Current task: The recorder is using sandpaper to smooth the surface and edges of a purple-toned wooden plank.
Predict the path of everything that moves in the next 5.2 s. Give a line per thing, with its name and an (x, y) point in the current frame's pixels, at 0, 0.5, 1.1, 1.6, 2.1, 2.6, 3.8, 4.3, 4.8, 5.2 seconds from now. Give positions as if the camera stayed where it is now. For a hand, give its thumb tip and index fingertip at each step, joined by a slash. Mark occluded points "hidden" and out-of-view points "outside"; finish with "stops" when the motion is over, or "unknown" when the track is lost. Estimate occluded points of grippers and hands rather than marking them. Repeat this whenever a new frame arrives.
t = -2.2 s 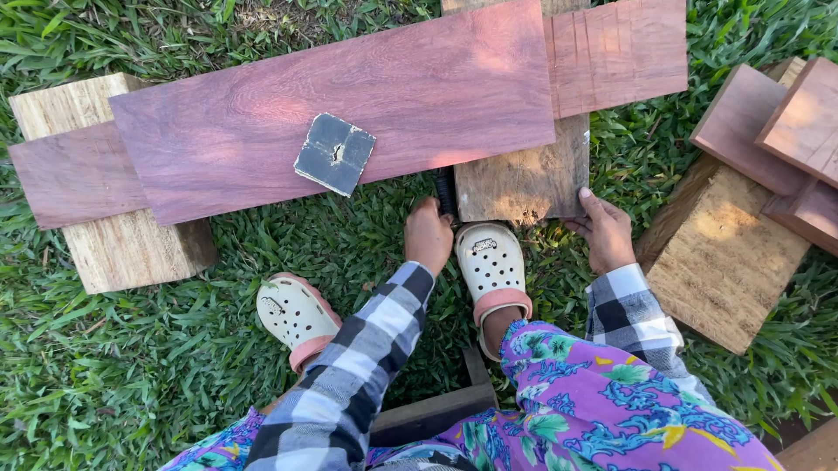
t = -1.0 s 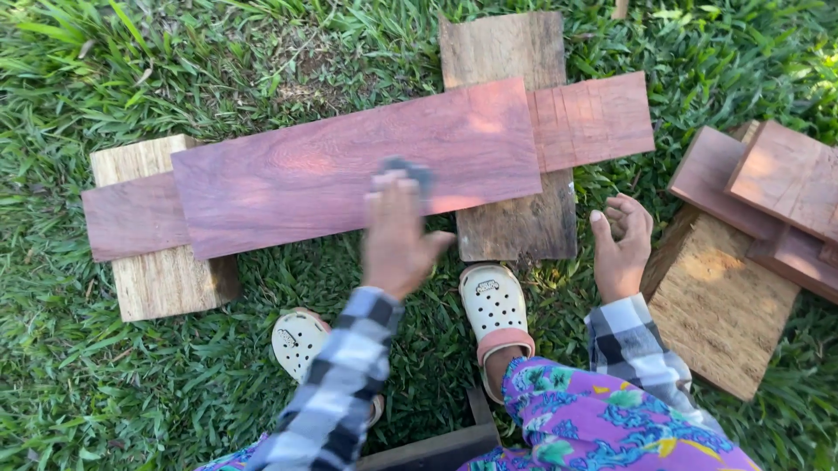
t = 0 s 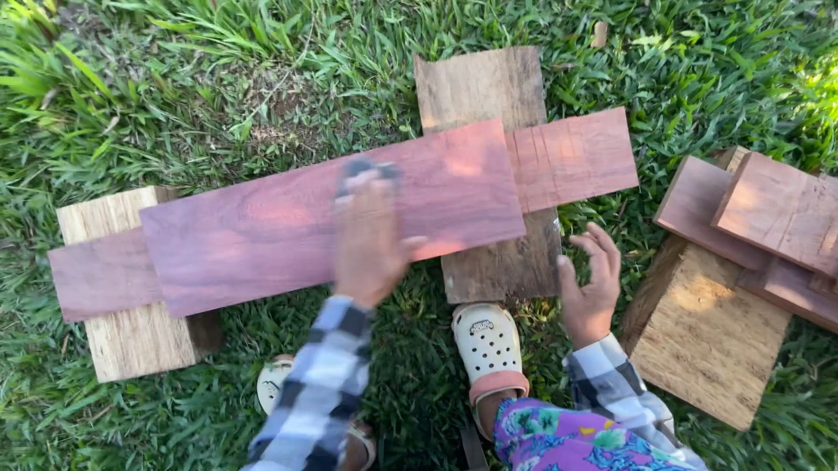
dark gray folded sandpaper: (368, 186) (478, 157) (385, 206) (443, 208) (478, 163) (474, 139) (563, 164) (567, 148) stops
left hand: (426, 239)/(379, 181) (455, 198)/(424, 147) (321, 221)/(281, 193) stops
right hand: (560, 258)/(572, 236) (555, 209)/(558, 189) (366, 246)/(379, 180) (418, 243)/(444, 179) (440, 196)/(485, 137) (439, 167)/(482, 106) (541, 179)/(550, 136) (531, 166)/(562, 125) (570, 163)/(572, 137) (566, 162)/(572, 147)

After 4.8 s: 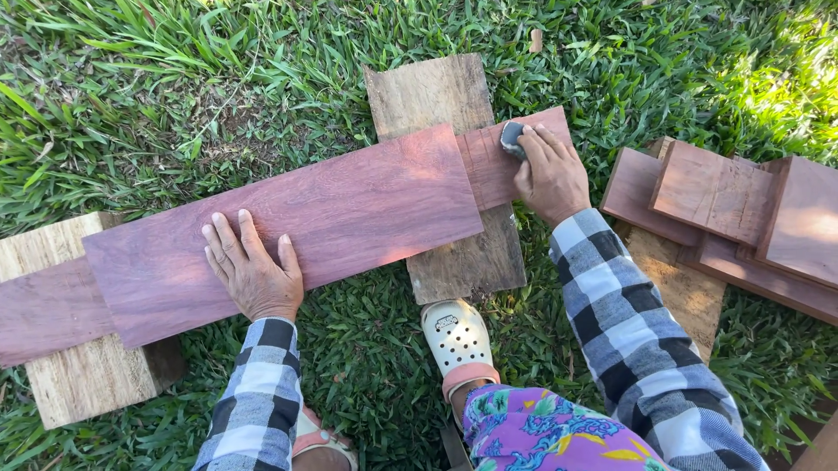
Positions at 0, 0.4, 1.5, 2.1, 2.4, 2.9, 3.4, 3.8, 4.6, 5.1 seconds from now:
dark gray folded sandpaper: (522, 144) (521, 143) (551, 150) (567, 153) (581, 150) (516, 150) (494, 162) (489, 161) (495, 142) (547, 131)
right hand: (526, 161)/(525, 137) (523, 160)/(526, 146) (541, 157)/(554, 144) (554, 167)/(564, 151) (571, 166)/(586, 156) (522, 172)/(511, 152) (508, 178)/(489, 149) (502, 182)/(479, 156) (507, 160)/(489, 135) (543, 150)/(537, 120)

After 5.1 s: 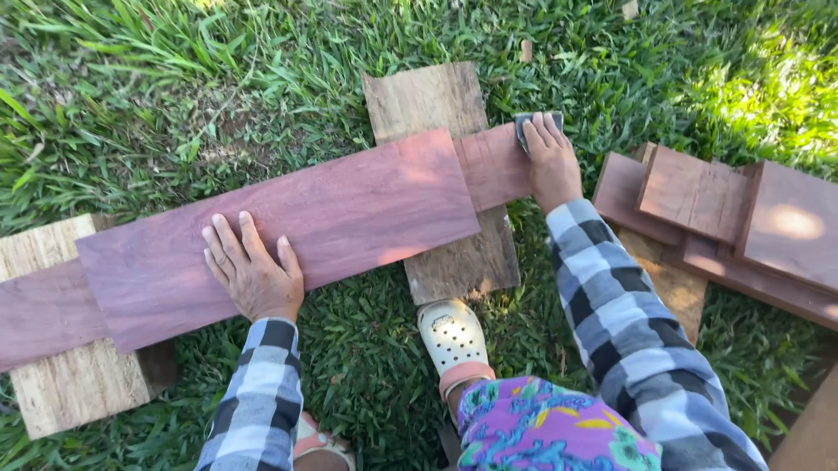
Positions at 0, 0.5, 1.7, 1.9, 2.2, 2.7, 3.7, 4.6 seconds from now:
dark gray folded sandpaper: (538, 132) (519, 184) (477, 138) (493, 189) (478, 139) (488, 129) (501, 132) (504, 142)
right hand: (535, 151)/(529, 121) (540, 202)/(517, 168) (479, 168)/(464, 133) (500, 215)/(482, 182) (479, 163)/(466, 133) (486, 153)/(475, 124) (501, 159)/(492, 127) (518, 160)/(500, 129)

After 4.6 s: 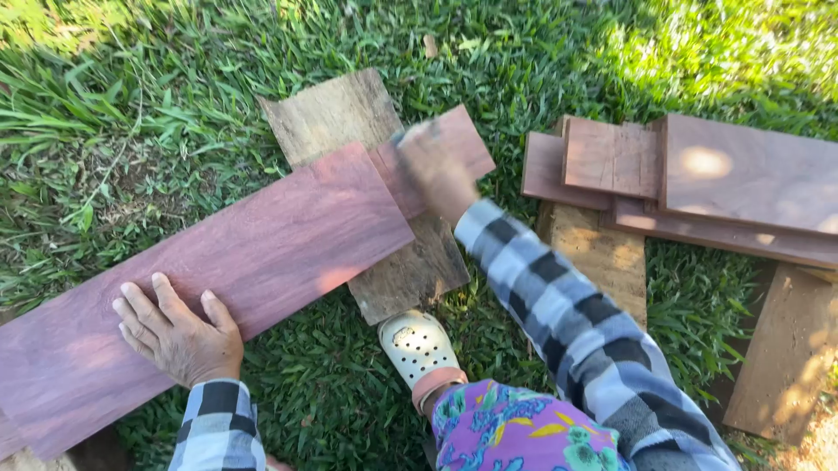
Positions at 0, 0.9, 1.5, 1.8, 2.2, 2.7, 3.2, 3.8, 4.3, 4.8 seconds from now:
dark gray folded sandpaper: (414, 148) (458, 126) (470, 125) (431, 191) (420, 203) (416, 201) (398, 175) (413, 198) (410, 192) (431, 209)
right hand: (432, 164)/(407, 136) (473, 133)/(458, 112) (468, 144)/(465, 114) (455, 209)/(421, 189) (433, 227)/(404, 200) (436, 217)/(398, 196) (418, 192)/(382, 170) (427, 218)/(396, 194) (421, 213)/(394, 188) (449, 218)/(419, 203)

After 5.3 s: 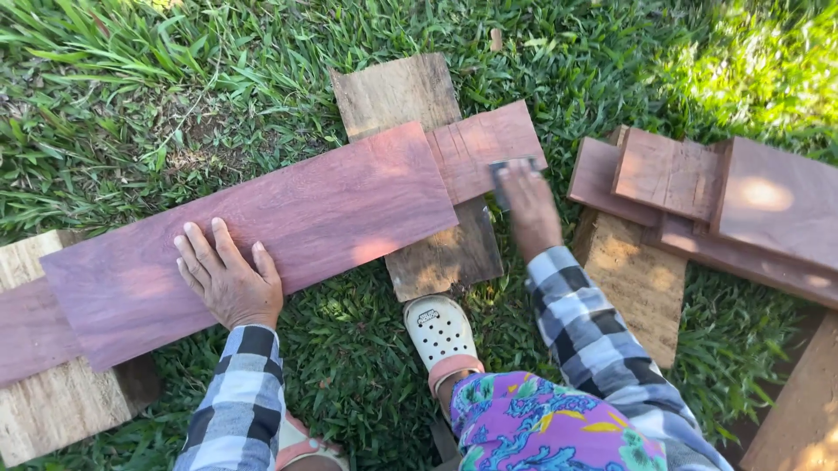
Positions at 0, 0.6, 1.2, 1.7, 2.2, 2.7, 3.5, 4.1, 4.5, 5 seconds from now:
dark gray folded sandpaper: (515, 182) (491, 192) (482, 193) (514, 147) (465, 183) (463, 165) (521, 179) (520, 171) (516, 167) (508, 133)
right hand: (503, 197)/(489, 176) (524, 202)/(502, 162) (501, 202)/(475, 180) (512, 170)/(500, 152) (470, 197)/(454, 170) (485, 164)/(470, 135) (526, 187)/(511, 163) (525, 185)/(512, 160) (520, 181)/(510, 154) (517, 141)/(506, 117)

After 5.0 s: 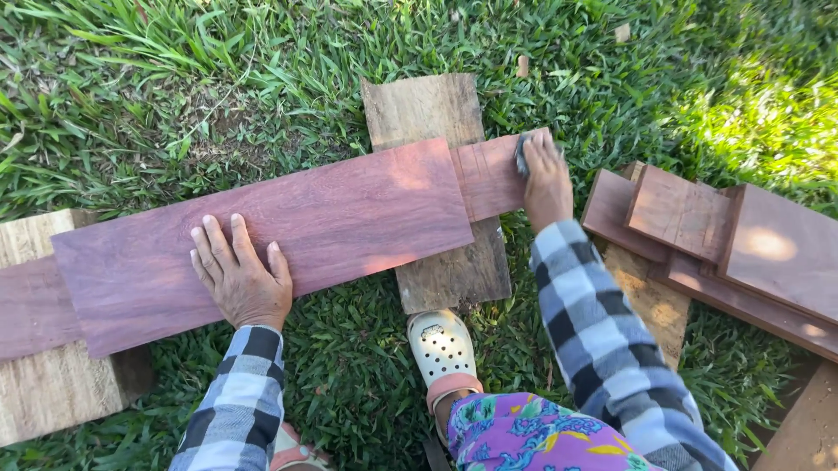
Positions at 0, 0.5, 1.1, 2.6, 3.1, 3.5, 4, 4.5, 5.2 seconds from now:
dark gray folded sandpaper: (530, 153) (534, 148) (549, 159) (559, 177) (554, 182) (548, 197) (537, 192) (528, 180) (509, 161)
right hand: (538, 162)/(530, 138) (542, 158)/(534, 132) (554, 169)/(549, 145) (565, 193)/(561, 167) (566, 199)/(556, 172) (555, 207)/(550, 181) (541, 208)/(534, 180) (532, 194)/(527, 167) (522, 172)/(507, 153)

